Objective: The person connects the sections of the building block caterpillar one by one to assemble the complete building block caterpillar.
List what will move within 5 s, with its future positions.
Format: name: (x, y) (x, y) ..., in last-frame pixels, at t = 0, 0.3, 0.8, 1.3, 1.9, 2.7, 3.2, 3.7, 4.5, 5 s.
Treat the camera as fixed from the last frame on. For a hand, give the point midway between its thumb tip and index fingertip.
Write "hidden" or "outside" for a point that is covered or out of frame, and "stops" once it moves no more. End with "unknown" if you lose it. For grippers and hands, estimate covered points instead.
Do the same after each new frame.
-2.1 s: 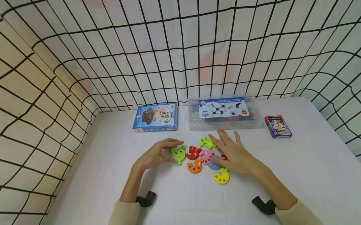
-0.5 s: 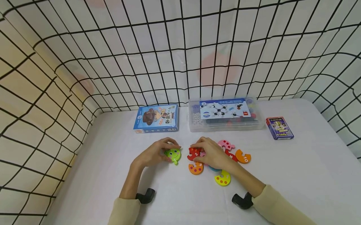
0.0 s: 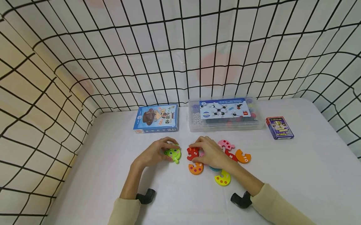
red number 2 block: (193, 153) (193, 153) (192, 153) (189, 153) (188, 153) (187, 154) (187, 154) (187, 155) (186, 156) (183, 159)
right hand: (193, 153) (193, 153) (191, 155) (188, 153) (187, 152) (186, 153) (186, 154) (185, 155) (195, 158) (200, 165)

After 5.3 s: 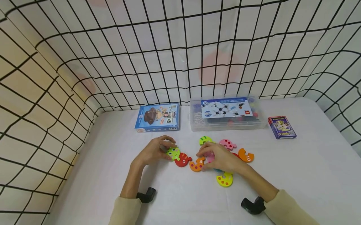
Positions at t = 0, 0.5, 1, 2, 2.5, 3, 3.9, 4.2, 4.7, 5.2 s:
orange dotted number 3 block: (197, 166) (195, 163) (195, 158) (196, 157) (197, 156) (196, 156) (191, 153) stops
right hand: (201, 162) (200, 159) (199, 155) (196, 156) (196, 156) (195, 155) (190, 153) stops

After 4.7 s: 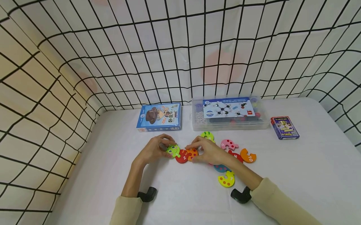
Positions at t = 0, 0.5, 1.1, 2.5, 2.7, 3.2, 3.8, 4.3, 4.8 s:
red number 2 block: (182, 157) (182, 158) (180, 159) (181, 162) (181, 163) (181, 164) (181, 164) (181, 164) (182, 167)
orange dotted number 3 block: (192, 154) (192, 156) (191, 158) (192, 163) (192, 164) (192, 165) (192, 165) (192, 167) (193, 170)
pink dotted block: hidden hidden hidden (214, 158) (213, 159) (213, 158) (211, 159) (207, 157) (197, 157)
right hand: (191, 154) (190, 155) (194, 155) (211, 158) (209, 158) (209, 158) (207, 159) (204, 157) (196, 159)

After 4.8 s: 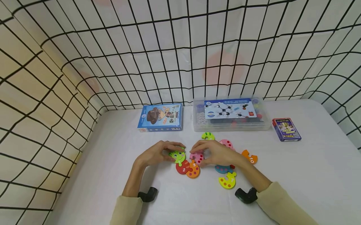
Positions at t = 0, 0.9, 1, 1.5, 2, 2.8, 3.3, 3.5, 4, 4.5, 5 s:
right hand: (197, 160) (196, 162) (196, 162) (193, 162) (192, 162) (193, 161) (218, 142) (222, 142) (226, 144) (224, 146) (218, 140)

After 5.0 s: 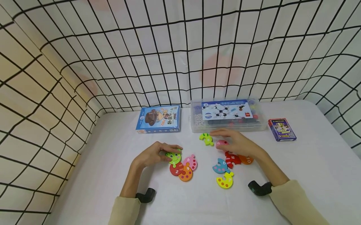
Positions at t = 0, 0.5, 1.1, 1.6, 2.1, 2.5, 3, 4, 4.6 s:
lime green striped block: (206, 139) (205, 143) (205, 146) (205, 147) (198, 152) (196, 153) stops
right hand: (215, 141) (208, 143) (205, 146) (204, 148) (198, 153) (196, 154) (195, 155) (194, 158) (193, 158)

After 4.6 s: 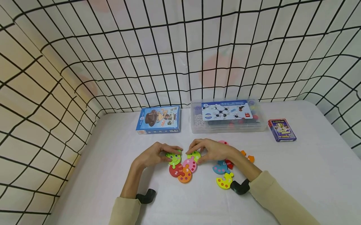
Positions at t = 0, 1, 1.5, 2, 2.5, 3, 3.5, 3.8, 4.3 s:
blue dotted block: (221, 168) (221, 168) (221, 168) (220, 166) (217, 163) stops
right hand: (193, 158) (205, 149) (217, 156) (220, 162) (217, 160) (217, 159) (215, 162) (214, 162) (212, 162)

